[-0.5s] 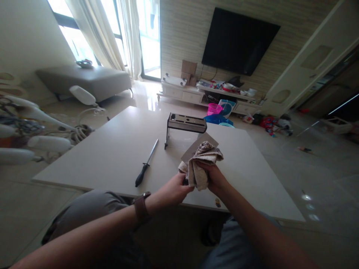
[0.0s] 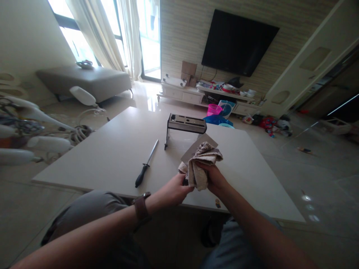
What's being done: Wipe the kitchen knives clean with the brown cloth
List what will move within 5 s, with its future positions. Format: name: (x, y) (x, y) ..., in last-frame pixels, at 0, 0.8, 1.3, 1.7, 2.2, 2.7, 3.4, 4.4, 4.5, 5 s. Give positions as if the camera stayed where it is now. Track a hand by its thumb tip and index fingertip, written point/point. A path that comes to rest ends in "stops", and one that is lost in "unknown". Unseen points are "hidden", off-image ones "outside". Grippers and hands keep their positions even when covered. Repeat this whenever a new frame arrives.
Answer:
steel cleaver with black handle: (194, 152) (193, 152) (193, 152) (193, 152) (193, 152) (196, 160) (194, 162) (191, 162) stops
brown patterned cloth: (201, 164) (201, 164) (201, 164) (201, 164) (201, 164) (219, 152) (216, 154) (208, 159) stops
left hand: (199, 188)/(196, 187) (198, 187)/(195, 187) (199, 187)/(195, 187) (198, 187)/(195, 187) (199, 187)/(195, 186) (190, 192)/(185, 194) (188, 196)/(184, 199) (187, 195)/(182, 197) stops
right hand: (196, 162)/(196, 158) (195, 162)/(196, 158) (196, 162)/(195, 159) (195, 162)/(196, 158) (195, 162)/(195, 159) (212, 150)/(211, 147) (210, 152)/(208, 150) (202, 157)/(202, 155) (202, 157)/(202, 155) (199, 159)/(199, 156)

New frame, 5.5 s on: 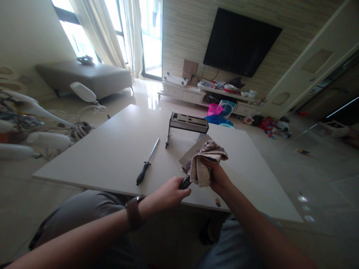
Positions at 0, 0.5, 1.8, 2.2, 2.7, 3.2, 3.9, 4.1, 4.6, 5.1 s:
steel cleaver with black handle: (192, 158) (190, 157) (198, 158) (203, 160) (202, 159) (199, 158) (211, 160) (206, 154) (197, 142) (201, 146)
brown patterned cloth: (206, 160) (203, 162) (220, 154) (232, 151) (230, 150) (221, 156) (242, 148) (239, 147) (211, 159) (209, 163)
left hand: (191, 191)/(187, 193) (190, 191)/(187, 192) (192, 191)/(187, 192) (195, 192)/(189, 193) (194, 192)/(189, 194) (193, 190)/(189, 191) (201, 191)/(195, 193) (200, 188)/(194, 190) (198, 177)/(194, 178) (199, 183)/(200, 181)
right hand: (201, 159)/(200, 157) (198, 161)/(198, 159) (215, 149)/(215, 147) (228, 143)/(229, 143) (226, 145)/(226, 144) (218, 148)/(215, 149) (241, 141)/(238, 140) (238, 141)/(235, 141) (211, 153)/(208, 152) (209, 158)/(207, 157)

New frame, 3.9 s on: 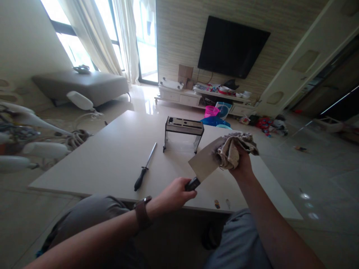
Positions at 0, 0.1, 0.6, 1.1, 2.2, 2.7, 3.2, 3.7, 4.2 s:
steel cleaver with black handle: (205, 161) (201, 156) (191, 145) (195, 148) (195, 151) stops
brown patterned cloth: (235, 149) (232, 148) (205, 161) (204, 165) (203, 167) stops
left hand: (197, 193)/(192, 196) (196, 190)/(190, 192) (193, 179)/(190, 181) (194, 185)/(196, 183) (198, 189)/(199, 184) stops
right hand: (234, 141)/(232, 141) (231, 142)/(229, 142) (205, 155)/(203, 154) (203, 159)/(201, 158) (199, 161)/(199, 158) stops

